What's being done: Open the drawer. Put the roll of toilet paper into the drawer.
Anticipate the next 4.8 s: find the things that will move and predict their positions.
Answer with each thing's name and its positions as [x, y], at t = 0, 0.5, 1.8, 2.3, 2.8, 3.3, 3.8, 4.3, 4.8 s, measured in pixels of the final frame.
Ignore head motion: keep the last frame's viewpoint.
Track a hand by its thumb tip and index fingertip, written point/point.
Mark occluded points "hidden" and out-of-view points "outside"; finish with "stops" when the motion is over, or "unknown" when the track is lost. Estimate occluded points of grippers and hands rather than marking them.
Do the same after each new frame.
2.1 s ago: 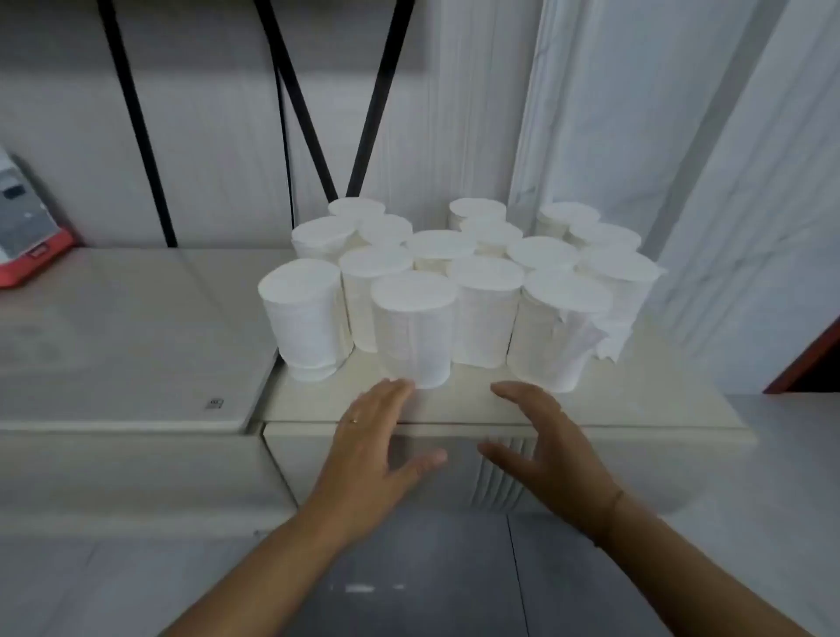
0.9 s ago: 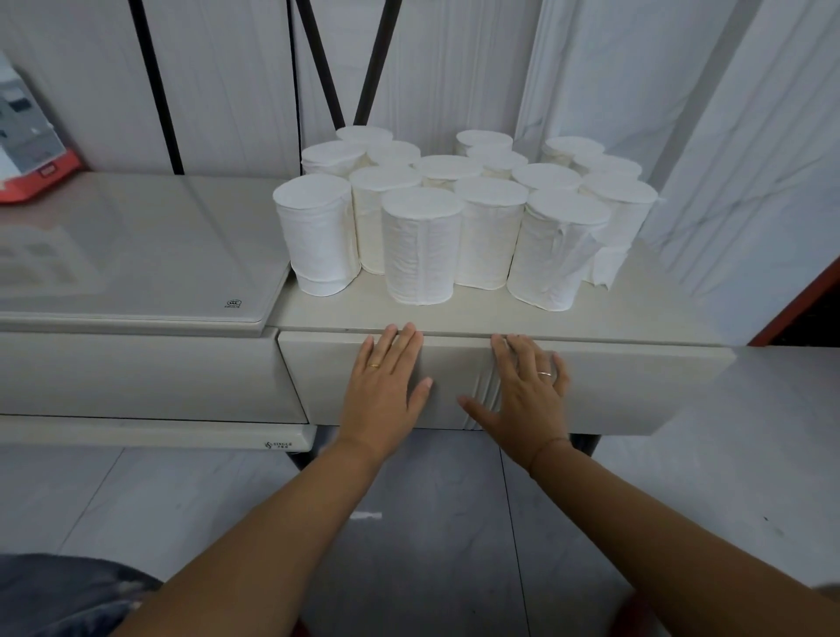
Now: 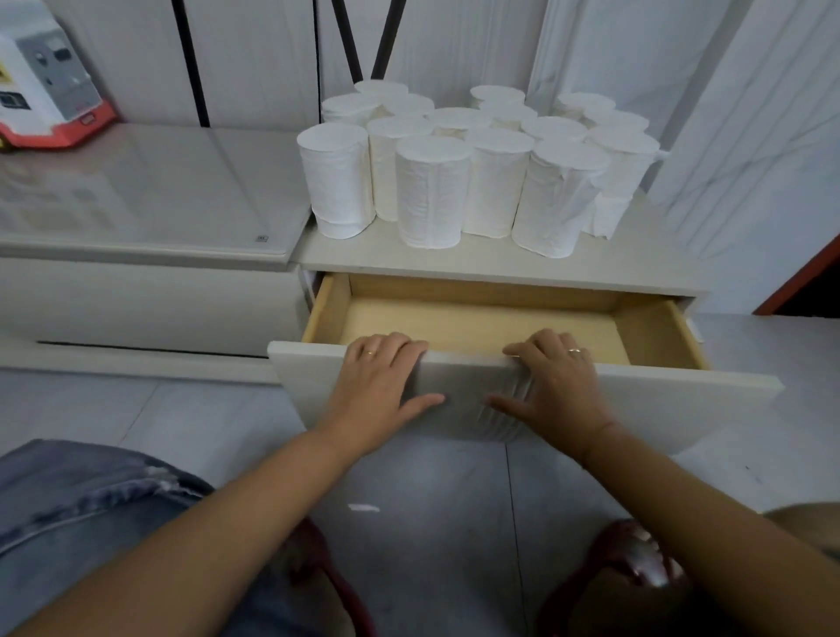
wooden drawer with pale front: [509, 357] [509, 399] [474, 392] stops
white toilet paper roll: [559, 200] [559, 200] [550, 199] [421, 335] [413, 333] [355, 315] [355, 296] stops
white toilet paper roll: [432, 192] [432, 192] [432, 192] [432, 192] [432, 192] [432, 192] [425, 191] [424, 212] [442, 352]
left hand: [443, 390]/[422, 348] [423, 457]/[396, 428] [359, 328]/[330, 282] [361, 318]/[335, 279] [360, 317]/[338, 278] [362, 318]/[350, 278] stops
right hand: [486, 394]/[505, 350] [508, 459]/[525, 434] [539, 187]/[563, 162] [422, 365]/[426, 301] [420, 322]/[423, 324] [376, 300]/[380, 316] [409, 150]/[436, 126] [402, 200]/[431, 148] [435, 372]/[438, 306]

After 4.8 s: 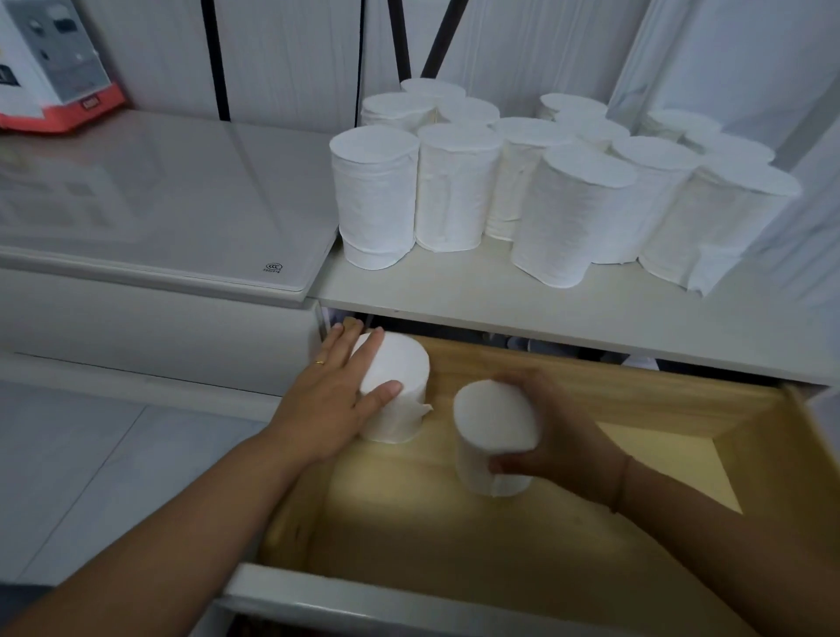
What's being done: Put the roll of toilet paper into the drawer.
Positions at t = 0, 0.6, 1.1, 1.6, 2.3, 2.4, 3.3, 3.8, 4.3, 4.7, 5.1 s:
white toilet paper roll: [495, 436] [403, 457] [375, 453] [383, 445] stops
white toilet paper roll: [571, 217] [571, 217] [571, 217] [568, 215] [510, 439] [510, 451] [349, 518] stops
white toilet paper roll: [375, 197] [375, 197] [375, 197] [375, 197] [375, 197] [375, 197] [375, 197] [375, 197] [373, 204] [424, 260] [496, 417]
right hand: [484, 464]/[493, 373] [412, 440]/[414, 438] [402, 408]/[405, 420] [547, 200]/[606, 182] [520, 479]/[508, 391] [518, 491]/[503, 405] [364, 520]/[368, 526] [405, 264]/[429, 263] [365, 214]/[358, 128] [422, 293]/[443, 192] [487, 446]/[507, 362]

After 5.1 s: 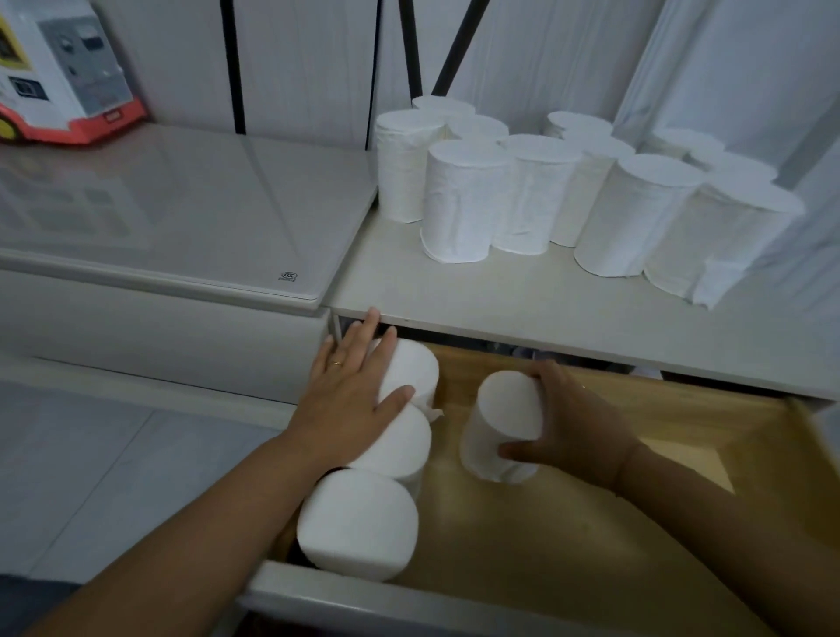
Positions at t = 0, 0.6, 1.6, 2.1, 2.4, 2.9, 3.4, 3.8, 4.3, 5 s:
white toilet paper roll: [504, 427] [494, 417] [483, 399] stops
white toilet paper roll: [463, 201] [463, 201] [463, 201] [456, 203] [464, 219] [577, 319] [573, 457] [571, 490] [484, 473] [509, 476]
left hand: [409, 380]/[392, 319] [416, 390]/[419, 336] [447, 373]/[432, 307] [446, 373]/[431, 306] [446, 373]/[431, 307] [446, 376]/[434, 311] [479, 417]/[479, 354] stops
right hand: [496, 455]/[515, 372] [508, 401]/[507, 410] [450, 192]/[484, 111] [437, 208]/[460, 134] [442, 209]/[461, 152] [584, 354]/[579, 248] [564, 489]/[561, 394] [582, 474]/[565, 452] [484, 458]/[483, 456] [718, 201]/[804, 173]

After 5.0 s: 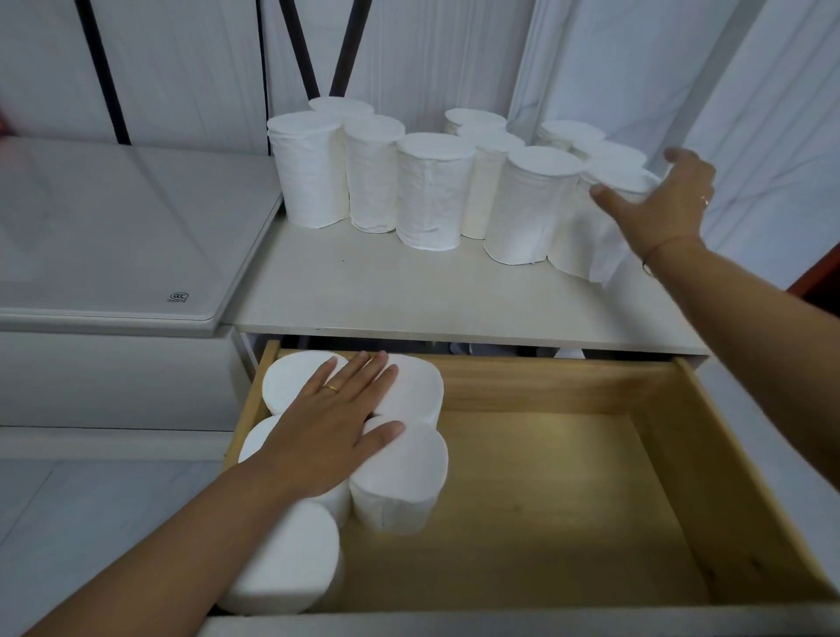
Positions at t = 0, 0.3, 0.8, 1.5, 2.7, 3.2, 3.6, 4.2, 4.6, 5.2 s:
white toilet paper roll with loose end: [601, 221] [600, 221] [607, 233] [520, 447] [394, 555] stops
white toilet paper roll: [530, 205] [530, 205] [530, 205] [530, 205] [530, 205] [530, 205] [530, 205] [529, 256] [540, 427] [517, 430]
left hand: [397, 417]/[395, 354] [397, 417]/[395, 355] [399, 418]/[398, 355] [402, 422]/[396, 356] [430, 473]/[418, 377] [431, 440]/[424, 364] [442, 394]/[425, 327] [434, 379]/[411, 313] [439, 393]/[422, 324] [446, 414]/[435, 347]
right hand: [594, 187]/[660, 157] [588, 186]/[646, 169] [594, 205]/[645, 181] [532, 475]/[513, 388] [421, 538]/[411, 547] [463, 446]/[461, 464] [532, 188]/[579, 149] [514, 237]/[536, 194] [530, 444]/[538, 362] [524, 405]/[521, 417]

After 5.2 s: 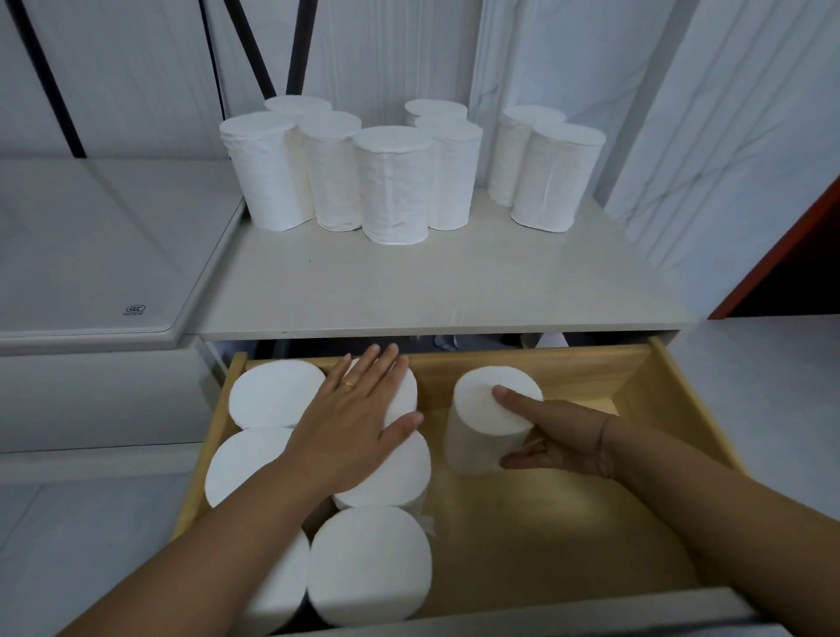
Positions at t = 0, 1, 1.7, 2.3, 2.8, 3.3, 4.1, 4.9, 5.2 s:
white toilet paper roll: [491, 419] [454, 398] stops
white toilet paper roll: [395, 185] [395, 185] [395, 185] [382, 194] [519, 275] [572, 416] [490, 474] [466, 477] [468, 475]
left hand: [416, 409]/[404, 343] [459, 403]/[430, 307] [434, 378]/[394, 304] [433, 376]/[392, 299] [433, 380]/[394, 306] [433, 378]/[396, 305] [432, 376]/[396, 303] [424, 368]/[395, 304] [417, 364]/[389, 301]
right hand: [495, 394]/[498, 406] [458, 365]/[465, 398] [408, 215]/[454, 177] [355, 182]/[393, 153] [521, 297]/[517, 225] [572, 437]/[565, 368] [497, 463]/[486, 450] [461, 431]/[467, 423] [454, 405]/[469, 403]

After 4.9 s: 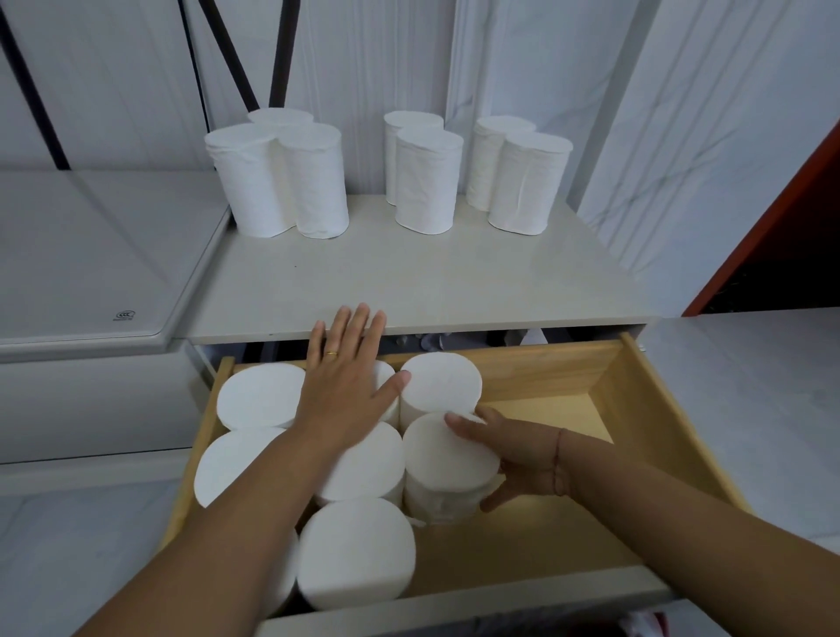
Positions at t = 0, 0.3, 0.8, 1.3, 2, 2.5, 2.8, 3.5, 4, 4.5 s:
white toilet paper roll: [315, 181] [315, 181] [315, 181] [315, 180] [384, 242] [386, 244] [497, 282] [561, 413] [565, 502] [507, 537]
left hand: [407, 364]/[377, 304] [399, 360]/[372, 302] [327, 324]/[302, 291] [330, 325]/[301, 285] [334, 329]/[304, 293] [336, 329]/[303, 294] [412, 361]/[397, 309] [456, 410]/[445, 354] stops
right hand: [442, 422]/[450, 417] [436, 398]/[451, 398] [329, 213]/[382, 177] [286, 172]/[349, 136] [370, 255]/[408, 179] [363, 219]/[415, 177] [500, 266]/[516, 219] [564, 401]/[559, 357] [579, 490]/[544, 475] [528, 537]/[482, 519]

